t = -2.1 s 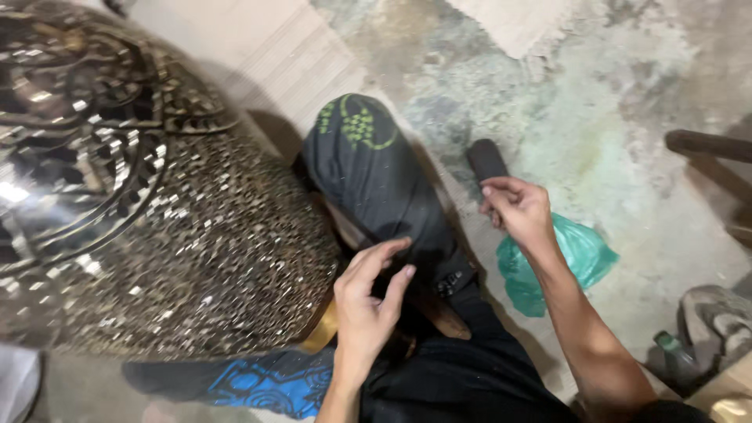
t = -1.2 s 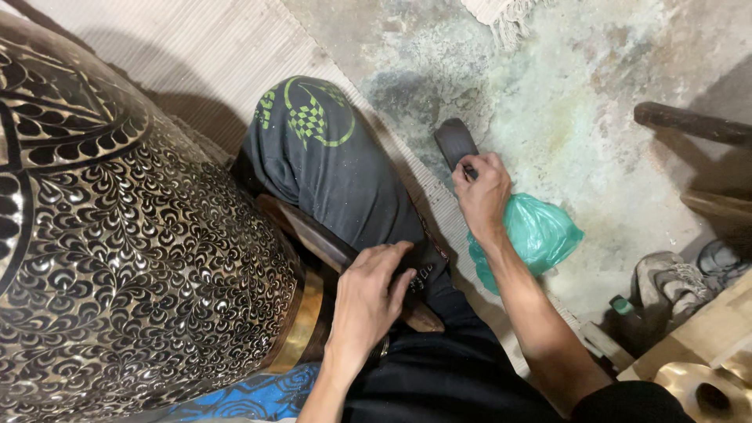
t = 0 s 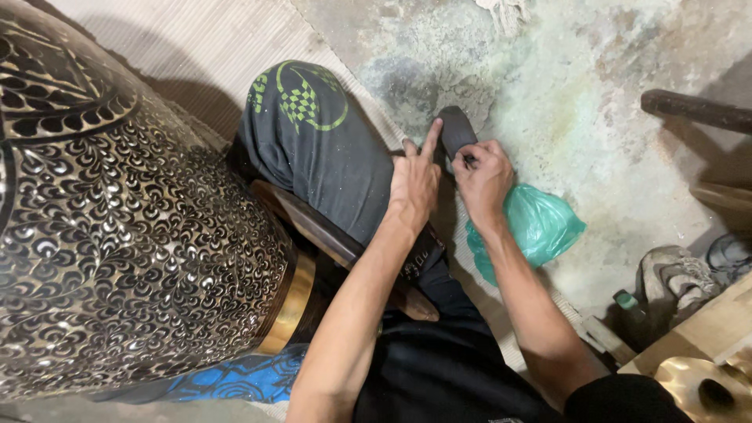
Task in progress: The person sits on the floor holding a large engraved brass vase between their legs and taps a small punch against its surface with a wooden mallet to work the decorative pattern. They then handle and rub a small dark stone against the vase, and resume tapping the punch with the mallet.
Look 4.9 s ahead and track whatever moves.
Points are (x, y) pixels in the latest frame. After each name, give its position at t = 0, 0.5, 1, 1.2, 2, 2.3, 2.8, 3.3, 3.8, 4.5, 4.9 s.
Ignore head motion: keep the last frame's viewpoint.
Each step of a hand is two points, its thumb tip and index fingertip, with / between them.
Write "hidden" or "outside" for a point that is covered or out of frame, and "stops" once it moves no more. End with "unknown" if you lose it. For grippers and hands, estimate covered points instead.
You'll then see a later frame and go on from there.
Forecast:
small metal punch with wooden handle: (469, 161) (469, 163) (467, 172) (461, 146) (459, 162) (460, 162) (459, 165) (453, 152) (452, 148) (457, 173) (456, 175)
left hand: (429, 189)/(425, 169) (428, 196)/(423, 168) (424, 188)/(420, 167) (424, 193)/(419, 170) (418, 183)/(416, 171) (417, 182)/(415, 172) (415, 182)/(414, 170) stops
right hand: (456, 152)/(460, 149) (454, 150)/(459, 146) (450, 150)/(454, 145) (446, 139)/(452, 135) (445, 149)/(450, 144) (445, 146)/(450, 141) (445, 145)/(450, 142) (438, 142)/(445, 136) (437, 139)/(442, 135) (439, 151)/(444, 147) (438, 152)/(443, 148)

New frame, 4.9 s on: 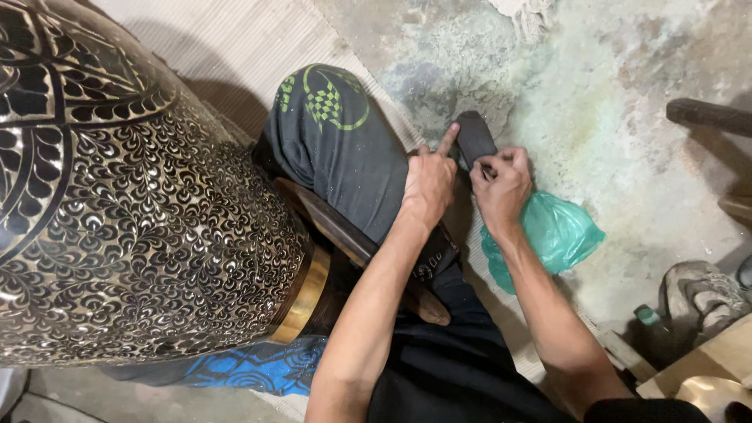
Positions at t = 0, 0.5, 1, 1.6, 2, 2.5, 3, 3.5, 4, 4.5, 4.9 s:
small metal punch with wooden handle: (488, 172) (483, 161) (477, 147) (483, 166) (481, 160) (484, 175) (484, 174) (479, 163) (474, 150) stops
right hand: (470, 149)/(476, 144) (468, 143)/(474, 138) (462, 137)/(469, 134) (465, 146)/(471, 139) (463, 142)/(471, 136) (465, 151)/(470, 145) (465, 151)/(472, 144) (463, 145)/(469, 140) (459, 141)/(466, 138) stops

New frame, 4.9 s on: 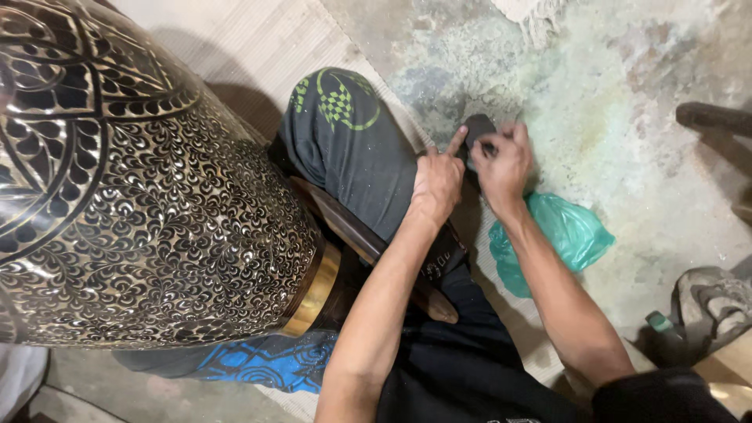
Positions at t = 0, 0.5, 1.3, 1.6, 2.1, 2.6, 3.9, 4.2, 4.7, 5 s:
small metal punch with wooden handle: (488, 149) (491, 164) (489, 144) (481, 180) (456, 230) (436, 245) (425, 260) (421, 262) stops
left hand: (451, 186)/(450, 167) (451, 187)/(450, 167) (451, 187)/(452, 168) (467, 175)/(469, 152) (451, 214)/(457, 202) (417, 225)/(437, 238) (409, 260)/(416, 247) (407, 262)/(414, 249) (409, 258)/(408, 245) (407, 259)/(406, 247)
right hand: (471, 138)/(478, 134) (472, 143)/(478, 136) (467, 122)/(472, 117) (489, 167)/(479, 156) (462, 229)/(449, 217) (444, 258)/(437, 234) (436, 268)/(428, 242) (436, 269)/(419, 248) (438, 259)/(412, 246) (436, 253)/(406, 245)

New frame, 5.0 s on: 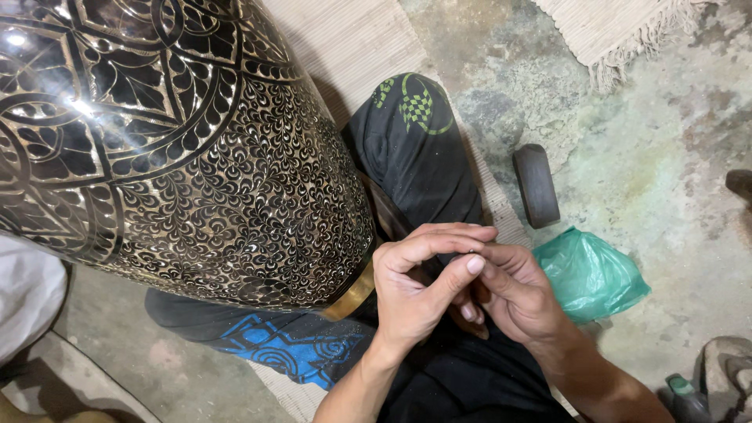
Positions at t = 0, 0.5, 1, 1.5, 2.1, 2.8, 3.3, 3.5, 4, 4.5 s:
small metal punch with wooden handle: (483, 273) (480, 270) (486, 262) (485, 260) (486, 260) (492, 259) (498, 285) (503, 290) (548, 197) (540, 199)
left hand: (477, 260)/(478, 248) (472, 259)/(479, 248) (482, 261)/(493, 244) (482, 259)/(492, 242) (483, 257)/(493, 240) (483, 256)/(491, 239) (487, 255)/(492, 244) (481, 250)/(489, 247) (465, 247)/(467, 233) (480, 256)/(481, 236)
right hand: (490, 265)/(460, 251) (484, 268)/(461, 253) (483, 266)/(494, 244) (484, 264)/(496, 243) (486, 264)/(499, 244) (487, 268)/(492, 244) (505, 272)/(482, 247) (504, 273)/(480, 251) (535, 184)/(542, 179) (533, 190)/(538, 186)

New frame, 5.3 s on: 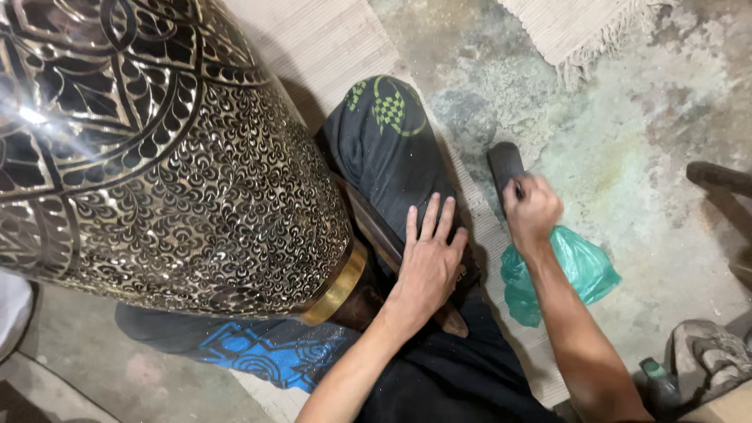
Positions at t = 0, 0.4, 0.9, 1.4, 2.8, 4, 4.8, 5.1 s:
small metal punch with wooden handle: (518, 190) (521, 197) (516, 183) (517, 186) (517, 196) (514, 186) (514, 192) (520, 215)
left hand: (454, 259)/(459, 232) (455, 256)/(459, 235) (462, 250)/(462, 228) (477, 213)/(480, 196) (468, 209)/(470, 196) stops

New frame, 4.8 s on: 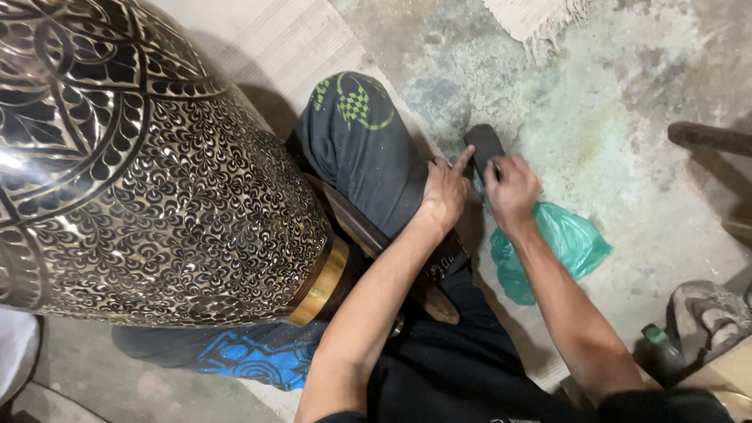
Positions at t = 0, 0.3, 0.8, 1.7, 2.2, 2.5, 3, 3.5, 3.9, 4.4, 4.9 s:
small metal punch with wooden handle: (497, 172) (505, 194) (501, 182) (499, 181) (494, 165) (499, 183) (491, 193) (416, 252) (390, 277) (367, 304) (193, 326)
left hand: (456, 194)/(458, 180) (457, 197)/(458, 179) (459, 194)/(460, 179) (460, 193)/(460, 177) (459, 194)/(458, 180) (460, 192)/(458, 176) (463, 192)/(460, 178) (393, 252)/(388, 225) (355, 271)/(356, 255) (358, 322)/(348, 314) (221, 314)/(206, 311)
right hand: (489, 160)/(493, 156) (492, 168)/(494, 165) (489, 165)/(492, 162) (488, 164)/(493, 163) (486, 156)/(490, 150) (488, 165)/(491, 162) (489, 163)/(481, 163) (422, 216)/(404, 224) (392, 244)/(379, 262) (365, 257)/(377, 259) (370, 225)/(376, 200)

